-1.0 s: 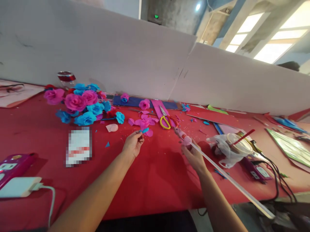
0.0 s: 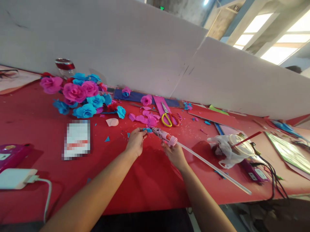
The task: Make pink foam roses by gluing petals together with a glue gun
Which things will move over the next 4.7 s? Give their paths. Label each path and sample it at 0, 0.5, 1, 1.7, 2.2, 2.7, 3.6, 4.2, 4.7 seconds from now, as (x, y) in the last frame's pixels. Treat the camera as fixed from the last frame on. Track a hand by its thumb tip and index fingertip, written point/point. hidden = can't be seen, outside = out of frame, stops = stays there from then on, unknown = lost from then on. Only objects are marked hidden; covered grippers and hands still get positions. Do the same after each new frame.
pink foam rose with blue base: (152, 123) (151, 123) (149, 123) (152, 122) (154, 122) (154, 122) (158, 125) stops
pink hot glue gun: (166, 137) (166, 138) (176, 137) (199, 139) stops
left hand: (147, 132)/(147, 131) (148, 132)/(146, 131) (147, 131)/(145, 130) (148, 130)/(146, 129) (151, 130)/(148, 128) (149, 130)/(148, 128) (152, 131)/(150, 128) (151, 133)/(156, 129) (153, 129)/(153, 127)
right hand: (161, 143)/(159, 141) (160, 143)/(158, 141) (172, 141)/(170, 142) (153, 132)/(152, 129) (154, 130)/(155, 129) (156, 129)/(155, 129) (157, 126)/(156, 128) stops

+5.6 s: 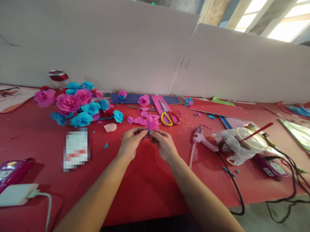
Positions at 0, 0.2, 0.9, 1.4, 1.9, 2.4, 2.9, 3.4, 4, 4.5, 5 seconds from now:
pink foam rose with blue base: (152, 125) (152, 125) (153, 125) (155, 125) (153, 123) (151, 123) (149, 124) (149, 123) (145, 124) (150, 124) (149, 123)
right hand: (151, 132)/(150, 133) (151, 132)/(150, 133) (154, 137)/(145, 136) (154, 139)/(150, 133) (153, 132)/(151, 131) (151, 133)/(150, 132) (149, 134)/(149, 134) (152, 134)/(150, 131) (151, 132)/(150, 130) (154, 133)/(153, 133) (157, 135)/(155, 131)

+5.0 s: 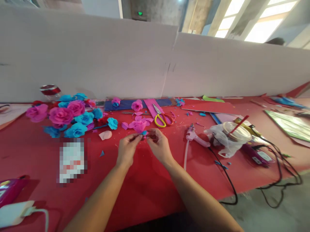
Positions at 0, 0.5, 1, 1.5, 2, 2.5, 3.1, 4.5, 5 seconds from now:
pink foam rose with blue base: (140, 128) (142, 130) (136, 127) (140, 128) (143, 129) (144, 129) (141, 128) (148, 127) (143, 129)
pink hot glue gun: (193, 135) (190, 132) (188, 134) (182, 137) (162, 141) (162, 140) (177, 137) (183, 134) (183, 134)
left hand: (142, 135)/(142, 134) (141, 137)/(142, 134) (137, 137)/(135, 135) (140, 136)/(138, 136) (144, 138)/(141, 139) (144, 138)/(141, 139) (141, 137)/(139, 137) (146, 138)/(147, 137) (142, 136)/(140, 136)
right hand: (149, 138)/(147, 135) (196, 139)/(195, 138) (191, 142)/(192, 139) (178, 143)/(179, 146) (160, 146)/(162, 150) (160, 146)/(164, 152) (173, 141)/(175, 140) (148, 135)/(148, 135) (143, 137)/(143, 139)

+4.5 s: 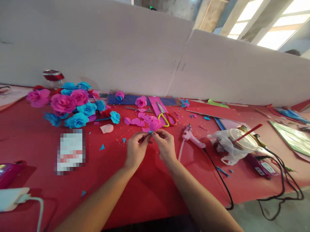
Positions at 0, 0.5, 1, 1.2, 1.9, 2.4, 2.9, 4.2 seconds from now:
pink foam rose with blue base: (155, 125) (149, 126) (152, 123) (144, 124) (142, 124) (146, 128) (143, 128) (153, 136)
pink hot glue gun: (189, 136) (189, 136) (189, 136) (189, 136) (189, 136) (189, 136) (189, 136) (194, 143)
left hand: (151, 136)/(152, 135) (147, 133)/(145, 133) (150, 136)/(150, 132) (149, 135)/(147, 131) (147, 134)/(143, 133) (150, 134)/(148, 135) (149, 134)/(146, 136) (147, 143)/(147, 144)
right hand: (153, 133)/(153, 133) (149, 135)/(148, 137) (152, 133)/(151, 133) (150, 137)/(146, 131) (148, 135)/(148, 135) (149, 136)/(147, 137) (147, 136)/(146, 137) (188, 149)/(188, 150)

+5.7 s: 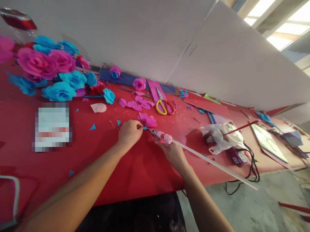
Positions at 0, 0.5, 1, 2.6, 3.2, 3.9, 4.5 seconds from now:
pink foam rose with blue base: (150, 122) (150, 122) (150, 123) (150, 117) (156, 108) (158, 111) (153, 111)
pink hot glue gun: (161, 137) (162, 136) (163, 135) hidden (182, 126) stops
left hand: (141, 128)/(142, 129) (141, 128)/(142, 128) (141, 128)/(142, 129) (144, 124)/(145, 125) (151, 118)/(151, 118) (149, 121)/(150, 120) (150, 119)/(147, 116)

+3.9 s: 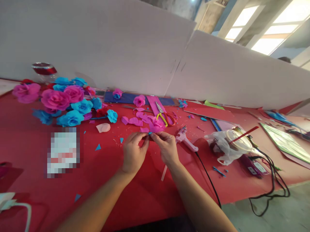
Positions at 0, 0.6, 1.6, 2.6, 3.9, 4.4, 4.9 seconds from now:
pink foam rose with blue base: (156, 127) (151, 127) (146, 129) (155, 124) (151, 127) (146, 125) (152, 134)
right hand: (152, 135)/(151, 134) (149, 137)/(148, 138) (150, 142)/(151, 143) (153, 134)/(152, 135) (153, 136)/(154, 142) (150, 136)/(148, 135) (155, 139)/(151, 139)

